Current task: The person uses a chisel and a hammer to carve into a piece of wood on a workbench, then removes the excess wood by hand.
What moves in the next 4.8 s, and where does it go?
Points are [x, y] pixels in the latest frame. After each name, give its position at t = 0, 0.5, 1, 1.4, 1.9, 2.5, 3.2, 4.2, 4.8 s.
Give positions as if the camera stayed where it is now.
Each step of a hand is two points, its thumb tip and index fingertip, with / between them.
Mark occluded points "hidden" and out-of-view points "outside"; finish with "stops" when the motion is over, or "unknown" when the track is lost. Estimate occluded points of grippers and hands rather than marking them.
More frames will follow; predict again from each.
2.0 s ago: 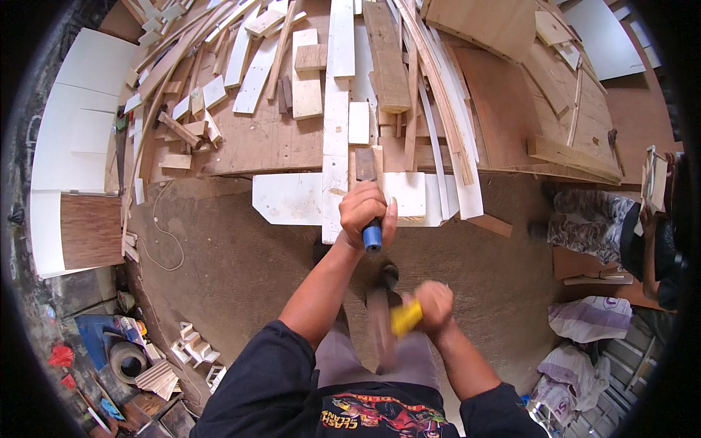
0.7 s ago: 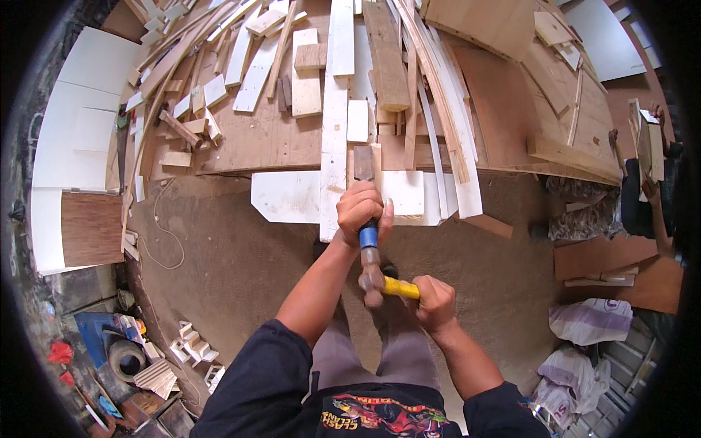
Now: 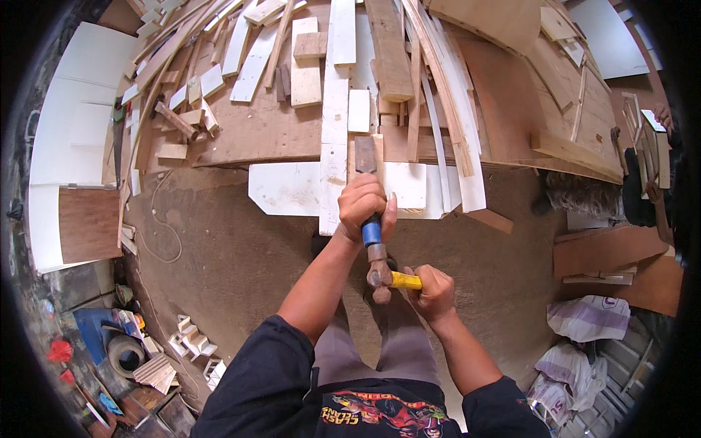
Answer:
chisel with blue handle: [368, 191] [367, 190] [368, 191] [366, 191] [366, 197] [369, 199] [369, 197] [368, 193] [375, 219]
hammer with yellow handle: [412, 281] [411, 282] [411, 285] [410, 293] [409, 291] [411, 298] [418, 324] [413, 283] [434, 302]
left hand: [390, 197]/[378, 211] [392, 200]/[377, 214] [391, 198]/[378, 212] [389, 200]/[376, 215] [390, 204]/[376, 218] [392, 209]/[378, 221] [390, 208]/[378, 222] [393, 208]/[380, 220] [398, 232]/[386, 245]
right hand: [403, 283]/[418, 290] [405, 284]/[420, 293] [408, 278]/[422, 290] [406, 280]/[420, 293] [406, 275]/[419, 288] [407, 282]/[419, 295] [412, 284]/[426, 300] [410, 274]/[423, 288] [425, 283]/[436, 299]

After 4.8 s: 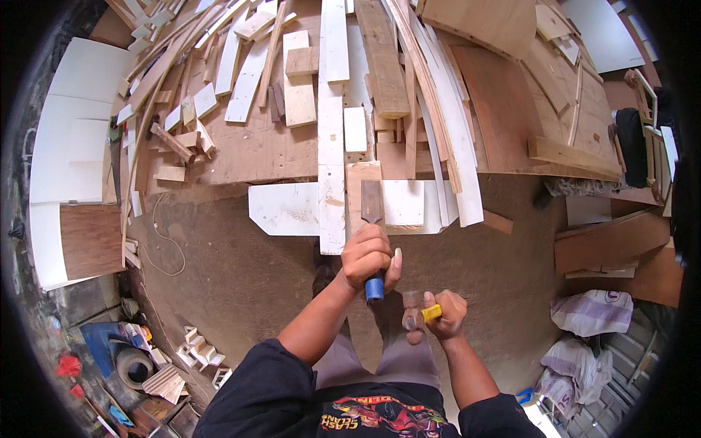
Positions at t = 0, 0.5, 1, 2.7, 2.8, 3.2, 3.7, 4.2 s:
chisel with blue handle: [373, 240] [359, 223] [360, 216] [362, 215] [358, 216] [296, 243] [246, 222] [304, 183]
hammer with yellow handle: [434, 312] [419, 284] [421, 278] [424, 307] [428, 297] [398, 244] [387, 236] [358, 218]
small rectangular plywood piece: [363, 206] [363, 206] [363, 206] [363, 206] [363, 206] [364, 224] [362, 199] [315, 176]
left hand: [397, 251]/[385, 265] [384, 231]/[373, 245] [384, 223]/[373, 236] [382, 219]/[372, 232] [379, 222]/[369, 235] [300, 248]/[297, 262] [265, 199]/[258, 219] [333, 179]/[331, 170]
right hand: [425, 294]/[436, 309] [413, 273]/[425, 289] [415, 269]/[426, 285] [407, 287]/[414, 297] [407, 284]/[412, 293] [379, 251]/[389, 257] [384, 236]/[388, 243] [359, 230]/[364, 231]

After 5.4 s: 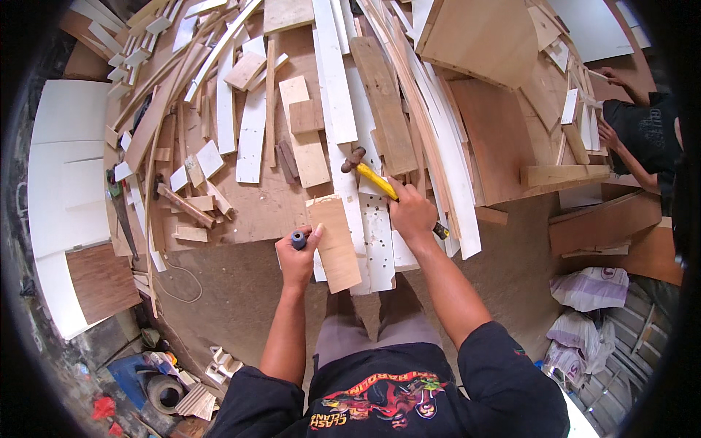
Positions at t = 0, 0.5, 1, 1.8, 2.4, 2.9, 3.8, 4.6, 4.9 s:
chisel with blue handle: [299, 240] [300, 240] [294, 248] [316, 239] [332, 252] [343, 251] [338, 269] [331, 273] [333, 274]
hammer with yellow handle: [394, 194] [407, 176] [402, 194] [396, 222] stops
small rectangular plywood piece: [334, 243] [333, 242] [328, 247] [352, 243] [369, 256] [377, 260] [388, 226] [415, 209] [418, 208]
small white wooden block: [375, 186] [375, 186] [375, 186] [389, 180] [375, 176] stops
left hand: [319, 229]/[316, 236] [319, 229]/[317, 235] [316, 235]/[313, 240] [338, 227]/[335, 231] [356, 241]/[351, 245] [363, 243]/[360, 244] [359, 259]/[356, 259] stops
right hand: [389, 201]/[390, 180] [405, 180]/[409, 170] [394, 199]/[402, 182] [392, 193]/[391, 174] [368, 189]/[368, 173] [382, 233]/[383, 223] [382, 210]/[397, 207] [424, 194]/[440, 187] [429, 198]/[430, 195]

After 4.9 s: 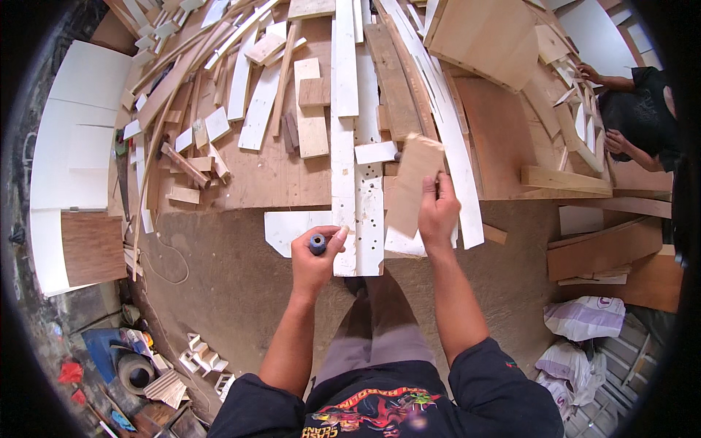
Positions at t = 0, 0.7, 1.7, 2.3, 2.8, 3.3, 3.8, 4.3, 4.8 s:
chisel with blue handle: [318, 243] [325, 255] [370, 202] [373, 208] [373, 227] [368, 223] [372, 215] stops
hammer with yellow handle: [391, 203] [391, 203] [391, 203] [427, 202] [427, 228] [403, 221] stops
small rectangular plywood piece: [414, 186] [372, 212] [376, 212] [376, 212] [376, 212] [374, 210] stops
left hand: [344, 231]/[342, 233] [353, 241]/[350, 244] [395, 196]/[378, 210] [395, 206]/[380, 221] [397, 225]/[382, 239] [389, 218]/[377, 233] [393, 207]/[381, 223] stops
right hand: [426, 178]/[428, 178] [374, 196]/[384, 174] [411, 222]/[430, 202] [423, 213]/[433, 200] [413, 241]/[430, 233] [380, 236]/[405, 228] [381, 234]/[405, 227] [394, 218]/[404, 228] [398, 216]/[404, 229]

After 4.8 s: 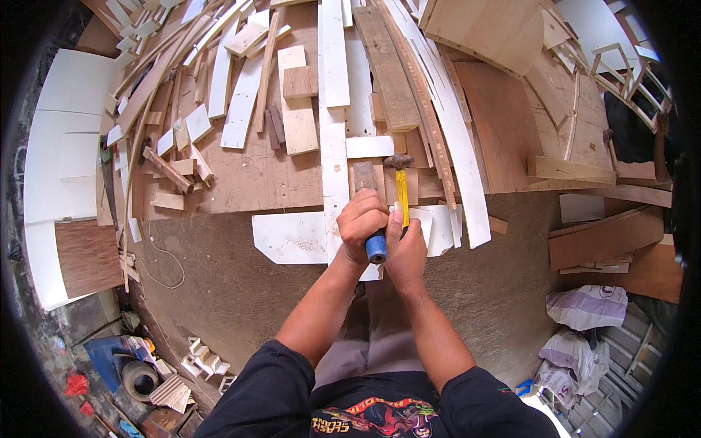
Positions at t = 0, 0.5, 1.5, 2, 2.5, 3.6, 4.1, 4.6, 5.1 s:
chisel with blue handle: [370, 212] [373, 217] [369, 217] [371, 216] [371, 216] [377, 214] [380, 216] stops
hammer with yellow handle: [404, 215] [408, 217] [411, 336] [410, 303] [412, 330] [406, 295] [415, 327] [424, 328] [422, 322]
left hand: [393, 207]/[383, 225] [400, 220]/[385, 234] [392, 214]/[380, 235] [394, 210]/[381, 230] [393, 211]/[380, 231] [398, 210]/[389, 230] [400, 210]/[390, 231] [403, 209]/[392, 229] [405, 207]/[395, 228]
right hand: [396, 215]/[403, 228] [403, 221]/[407, 224] [396, 310]/[410, 319] [400, 289]/[412, 301] [396, 296]/[407, 308] [393, 282]/[403, 291] [397, 293]/[407, 305] [405, 301]/[414, 311] [398, 305]/[410, 305]

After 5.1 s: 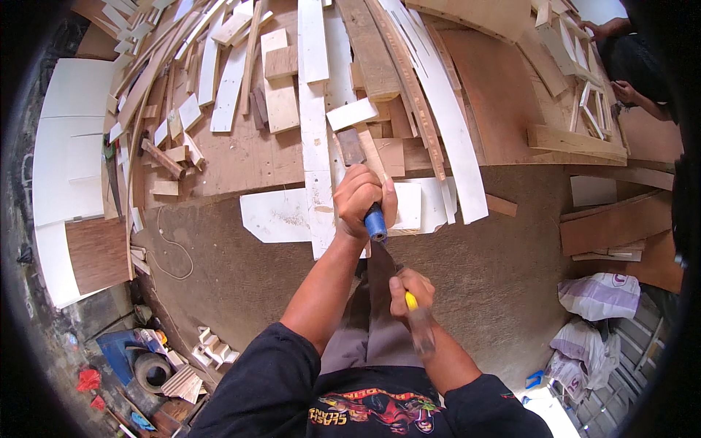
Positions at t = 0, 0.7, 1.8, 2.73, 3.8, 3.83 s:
chisel with blue handle: [363, 186] [365, 182] [370, 180] [309, 194] [233, 171] [229, 169]
hammer with yellow handle: [412, 303] [396, 275] [401, 271] [395, 201] [349, 172] [341, 171]
small rectangular plywood piece: [370, 172] [370, 172] [370, 172] [364, 203] [310, 177] [304, 176]
left hand: [385, 176]/[375, 198] [386, 173]/[378, 195] [393, 169]/[385, 192] [317, 198]/[312, 212] [173, 189]/[195, 174] [169, 184]/[192, 172]
right hand: [385, 284]/[400, 285] [378, 266]/[389, 276] [389, 264]/[390, 266] [368, 209]/[392, 206] [316, 172]/[330, 168] [311, 170]/[324, 166]

